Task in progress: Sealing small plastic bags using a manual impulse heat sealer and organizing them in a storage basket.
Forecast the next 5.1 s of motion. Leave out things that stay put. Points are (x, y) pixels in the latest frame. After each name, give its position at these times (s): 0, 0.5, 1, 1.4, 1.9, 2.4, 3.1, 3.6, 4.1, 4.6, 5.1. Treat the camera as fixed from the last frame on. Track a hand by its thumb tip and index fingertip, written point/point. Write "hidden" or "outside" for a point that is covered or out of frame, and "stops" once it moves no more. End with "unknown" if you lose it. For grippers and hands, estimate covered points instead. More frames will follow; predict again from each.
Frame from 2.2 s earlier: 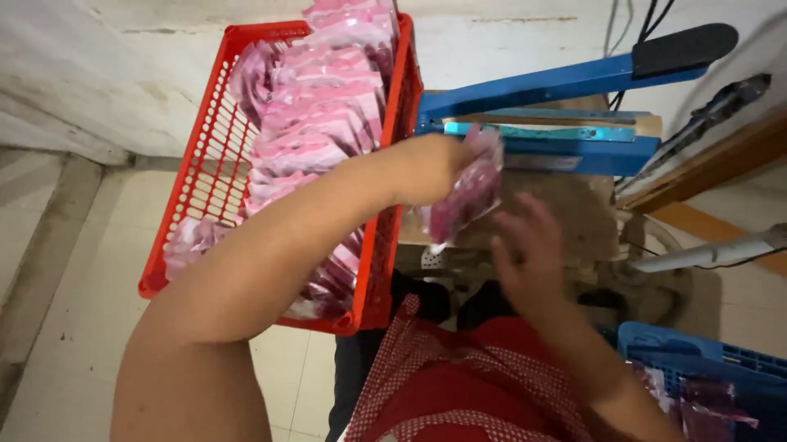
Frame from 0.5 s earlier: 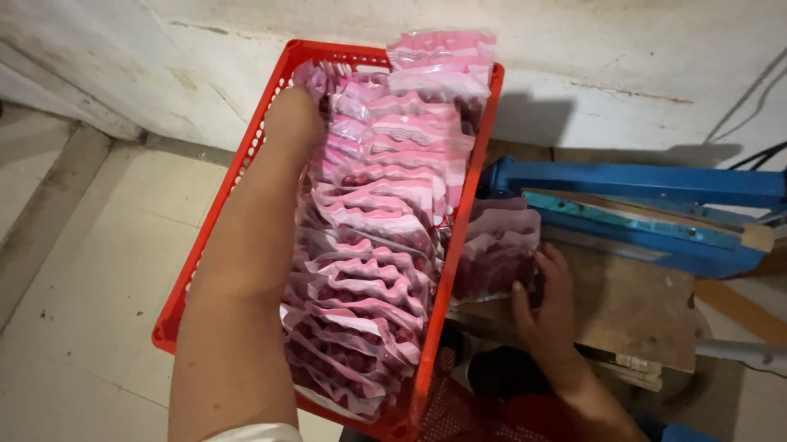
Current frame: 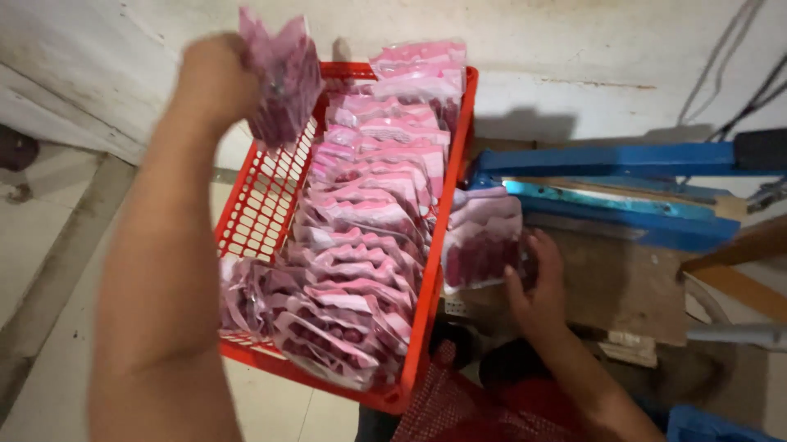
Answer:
bunch of pink plastic bags: (280, 80) (589, 213) (555, 263) (603, 267) stops
pink bag of sausages: hidden hidden (559, 265) (575, 285) (620, 335) (656, 356) (683, 404) (682, 384) (696, 367) (674, 268) (632, 212)
left hand: (251, 73)/(247, 72) (526, 189)/(536, 189) (546, 225)/(552, 215) (517, 336)/(514, 322) (597, 328)/(581, 288) (614, 330)/(614, 289) (634, 373)/(591, 372) (635, 368)/(596, 353) (619, 353)/(611, 302) (617, 217)/(609, 222) (589, 168)/(573, 171)
right hand: (511, 272)/(533, 239) (575, 279)/(680, 232) (557, 278)/(591, 244) (570, 305)/(568, 269) (605, 351)/(615, 318) (686, 328)/(664, 332) outside/(676, 316) (651, 404)/(653, 370) (691, 389)/(689, 358) (682, 275)/(666, 261) (625, 213)/(609, 213)

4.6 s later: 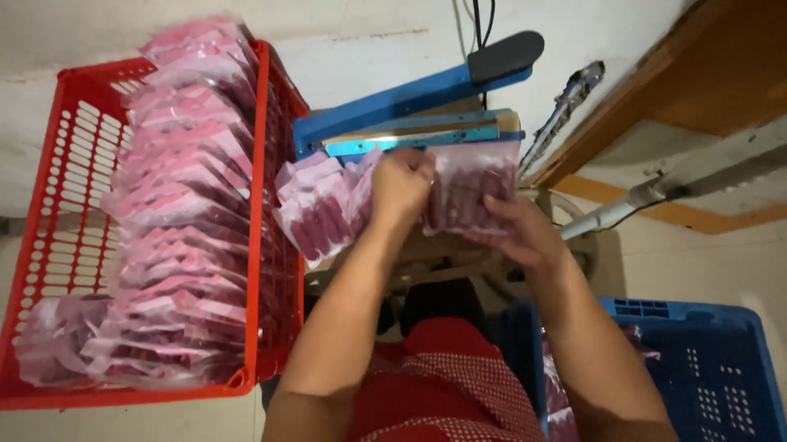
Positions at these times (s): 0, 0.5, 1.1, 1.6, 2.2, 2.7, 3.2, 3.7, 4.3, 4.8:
blue heat sealer lever: (421, 92) (421, 92) (417, 122) (419, 123) (417, 114) (416, 123) (421, 106) (423, 94) stops
pink bag of sausages: (473, 188) (425, 149) (427, 167) (432, 169) (423, 163) (427, 167) (420, 159) (452, 190) (457, 225) (457, 225)
left hand: (431, 156)/(430, 162) (371, 116)/(360, 123) (451, 74)/(434, 95) (449, 83)/(437, 100) (449, 60)/(430, 80) (445, 83)/(433, 95) (437, 22)/(436, 59) (377, 179)/(343, 168) (363, 220)/(364, 218) (379, 226)/(357, 197)
right hand: (475, 191)/(470, 184) (436, 151)/(430, 155) (428, 157)/(421, 163) (433, 154)/(426, 160) (425, 154)/(422, 159) (426, 154)/(424, 158) (426, 157)/(422, 154) (436, 190)/(449, 190) (389, 186)/(398, 169) (425, 175)/(421, 180)

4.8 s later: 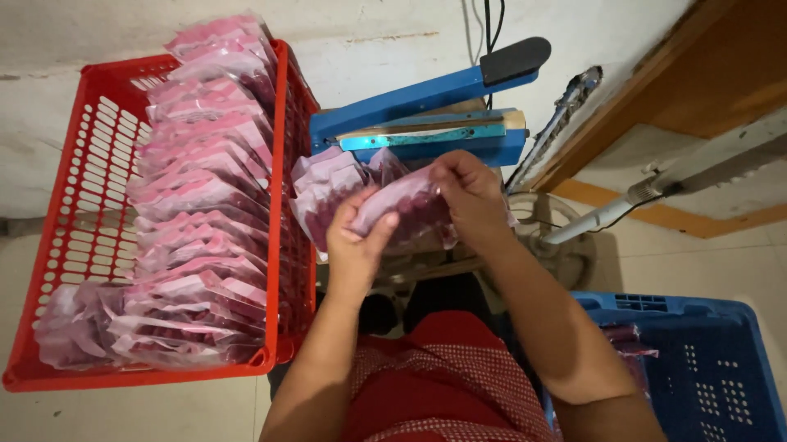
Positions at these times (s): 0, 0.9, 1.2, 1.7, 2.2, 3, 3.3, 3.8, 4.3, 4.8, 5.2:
blue heat sealer lever: (430, 92) (430, 92) (430, 92) (430, 92) (430, 117) (433, 119) (436, 105) (430, 122) (441, 94) (436, 85) (436, 85)
pink bag of sausages: (403, 209) (516, 170) (496, 123) (441, 123) (444, 125) (453, 140) (452, 130) (462, 127) (449, 134) (477, 126) (469, 180)
pink bag of sausages: (385, 168) (385, 168) (385, 168) (385, 168) (385, 168) (385, 168) (385, 168) (385, 168) (385, 168) (385, 168) (403, 185)
left hand: (396, 216)/(374, 189) (492, 181)/(485, 177) (447, 134)/(454, 149) (405, 106)/(388, 96) (470, 72)/(457, 95) (474, 79)/(452, 97) (474, 56)/(454, 75) (472, 82)/(454, 95) (448, 7)/(446, 50) (404, 157)/(373, 151) (392, 190)/(382, 195)
right hand: (441, 167)/(436, 172) (501, 221)/(508, 204) (474, 165)/(479, 162) (435, 155)/(435, 148) (435, 157)/(433, 153) (442, 160)/(436, 155) (442, 155)/(436, 152) (442, 159)/(439, 153) (439, 160)/(435, 152) (454, 156)/(457, 141) (476, 189)/(491, 159)

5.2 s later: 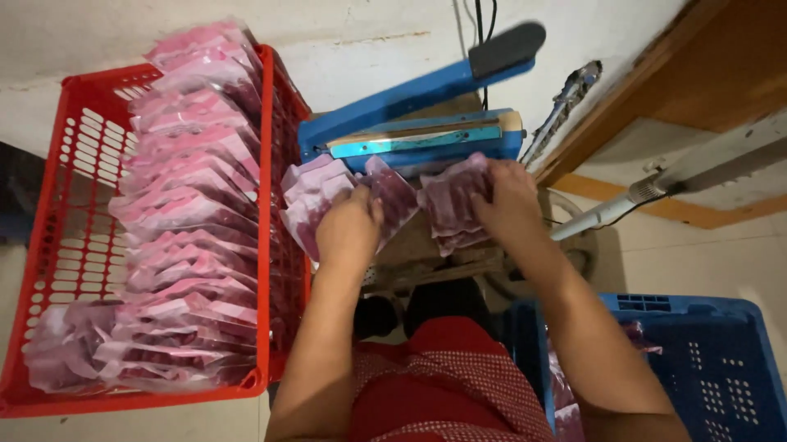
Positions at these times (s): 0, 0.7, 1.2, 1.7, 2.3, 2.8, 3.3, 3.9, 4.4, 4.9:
pink bag of sausages: (389, 199) (401, 230) (413, 229) (418, 230) (419, 231) (438, 229) (457, 256) (446, 189) (412, 148) (410, 153)
left hand: (380, 202)/(369, 208) (387, 216)/(352, 220) (404, 220)/(387, 201) (385, 206)/(380, 206) (419, 231)/(406, 195) (414, 235)/(395, 231) (427, 246)/(417, 248) (397, 162)/(386, 156) (379, 152)/(359, 144) (440, 43)/(420, 71)
right hand: (467, 197)/(482, 165) (409, 249)/(413, 209) (443, 191)/(438, 200) (461, 175)/(450, 173) (465, 179)/(452, 176) (480, 173)/(467, 174) (553, 269)/(471, 178) (437, 193)/(437, 181) (418, 153)/(417, 153) (419, 157)/(414, 155)

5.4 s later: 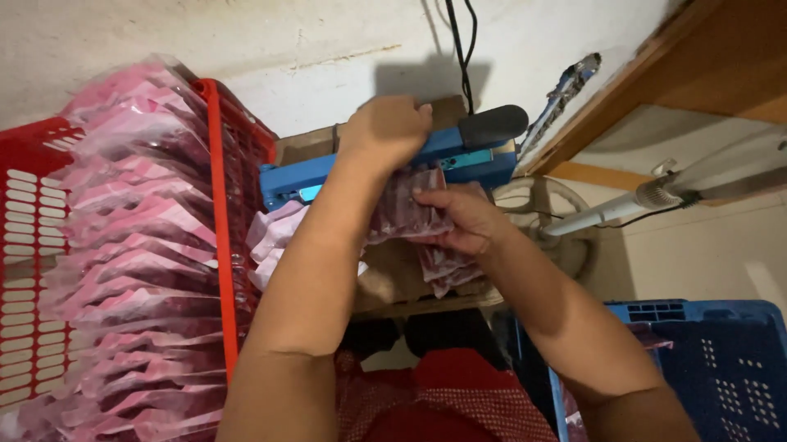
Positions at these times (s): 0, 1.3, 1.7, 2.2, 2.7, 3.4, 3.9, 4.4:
pink bag of sausages: (409, 205) (408, 204) (397, 209) (395, 199) (403, 267) (414, 288) stops
pink bag of sausages: hidden hidden hidden hidden (310, 280) (295, 303) (395, 334) (454, 319)
left hand: (426, 107)/(415, 123) (414, 98)/(409, 111) (408, 103)/(402, 77) (370, 22)/(362, 69) (279, 113)/(252, 129) outside (387, 349)/(343, 300) (423, 302)/(411, 293)
right hand: (409, 192)/(408, 191) (411, 192)/(406, 185) (407, 194)/(405, 190) (407, 194)/(407, 182) (413, 230)/(412, 191) (315, 268)/(318, 266) (448, 268)/(456, 264) (483, 298)/(478, 296)

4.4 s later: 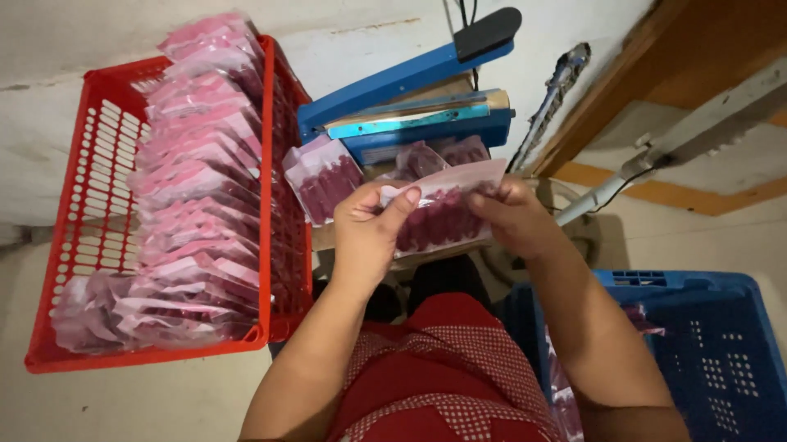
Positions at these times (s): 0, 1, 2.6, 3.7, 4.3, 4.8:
pink bag of sausages: (443, 209) (414, 138) (412, 141) (413, 137) (410, 158) (420, 157)
left hand: (418, 188)/(410, 183) (364, 131)/(355, 132) outside/(424, 43) (414, 5)/(417, 43) (359, 125)/(354, 131) (358, 243)/(350, 233)
right hand: (468, 199)/(465, 199) (421, 137)/(423, 146) (424, 143)/(417, 143) (421, 144)/(414, 142) (404, 164)/(420, 146) (354, 184)/(365, 158)

